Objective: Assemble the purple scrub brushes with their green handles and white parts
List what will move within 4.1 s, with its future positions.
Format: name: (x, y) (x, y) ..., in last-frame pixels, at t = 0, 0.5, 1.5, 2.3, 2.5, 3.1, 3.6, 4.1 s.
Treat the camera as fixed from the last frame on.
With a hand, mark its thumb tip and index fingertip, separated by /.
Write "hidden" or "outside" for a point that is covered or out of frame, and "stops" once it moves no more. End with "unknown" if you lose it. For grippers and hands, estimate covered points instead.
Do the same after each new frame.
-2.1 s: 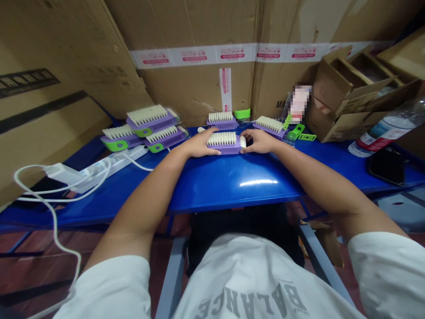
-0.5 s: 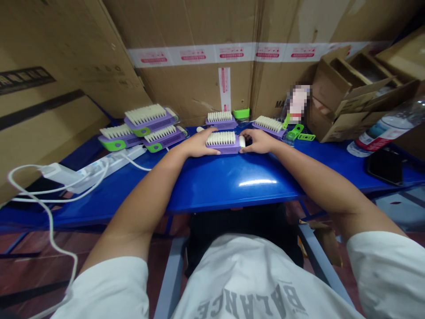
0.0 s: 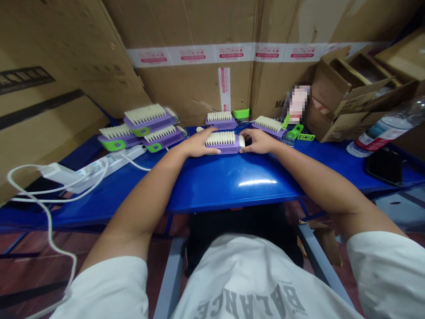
left hand: (219, 153)/(219, 130) (218, 141)/(218, 129) (219, 152)/(220, 129) (217, 138)/(219, 133) stops
right hand: (239, 153)/(237, 140) (241, 151)/(237, 136) (241, 148)/(241, 131) (236, 146)/(238, 137) (236, 143)/(239, 135) (237, 142)/(240, 136) (239, 137)/(236, 138) (239, 138)/(235, 139)

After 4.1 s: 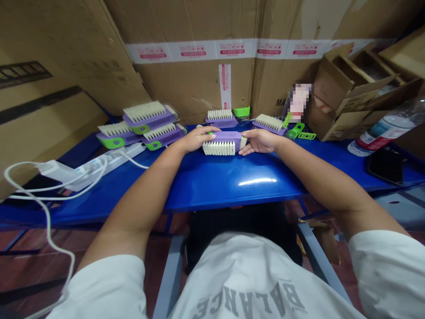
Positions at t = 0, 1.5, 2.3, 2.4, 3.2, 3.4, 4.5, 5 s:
right hand: (239, 136)/(235, 137) (241, 139)/(234, 136) (239, 139)/(234, 138) (240, 139)/(234, 138) (237, 143)/(237, 136) (236, 148)/(238, 136) (243, 143)/(244, 135) (243, 143)/(244, 136)

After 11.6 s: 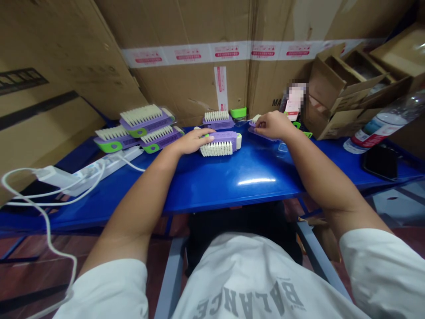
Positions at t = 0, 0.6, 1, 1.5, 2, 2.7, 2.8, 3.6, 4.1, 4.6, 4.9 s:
clear plastic end cap: (284, 151) (284, 151) (285, 155) (261, 142) (254, 136) (250, 136) (250, 138) (250, 141) (247, 142) stops
left hand: (215, 138)/(217, 133) (215, 138)/(216, 133) (216, 139)/(217, 134) (215, 136)/(215, 136) (213, 133)/(214, 139) (214, 154)/(216, 134) (212, 152)/(215, 132) (210, 158)/(211, 130) stops
right hand: (255, 130)/(255, 129) (274, 147)/(275, 138) (276, 150)/(274, 143) (261, 142)/(256, 136) (253, 139)/(246, 131) (250, 149)/(244, 134) (250, 151)/(242, 134) (248, 153)/(242, 138) (243, 154)/(239, 138) stops

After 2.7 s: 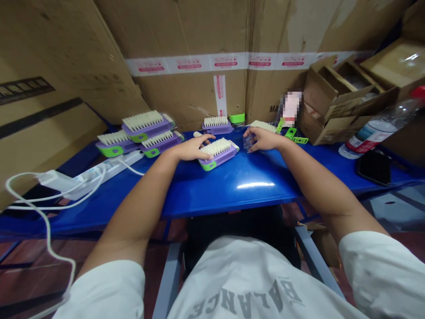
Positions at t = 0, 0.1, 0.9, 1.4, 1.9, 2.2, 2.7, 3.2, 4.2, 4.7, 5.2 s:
clear plastic end cap: (248, 142) (248, 143) (248, 146) (245, 147) (243, 148) stops
right hand: (248, 154)/(242, 139) (249, 156)/(241, 139) (246, 158)/(240, 143) (242, 159)/(237, 143) (240, 160)/(235, 144) (239, 161)/(235, 145) (239, 161)/(234, 145) (238, 161)/(234, 145) stops

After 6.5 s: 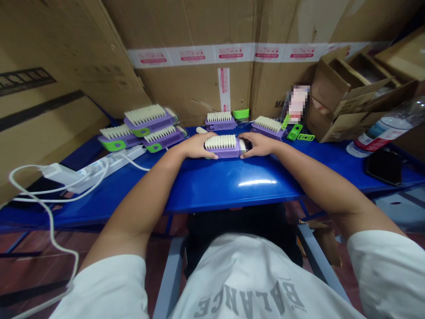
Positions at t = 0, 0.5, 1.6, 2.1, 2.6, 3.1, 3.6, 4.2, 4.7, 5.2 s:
left hand: (217, 159)/(219, 138) (218, 159)/(219, 139) (213, 161)/(213, 144) stops
right hand: (239, 159)/(234, 140) (239, 159)/(234, 140) (244, 157)/(242, 144) stops

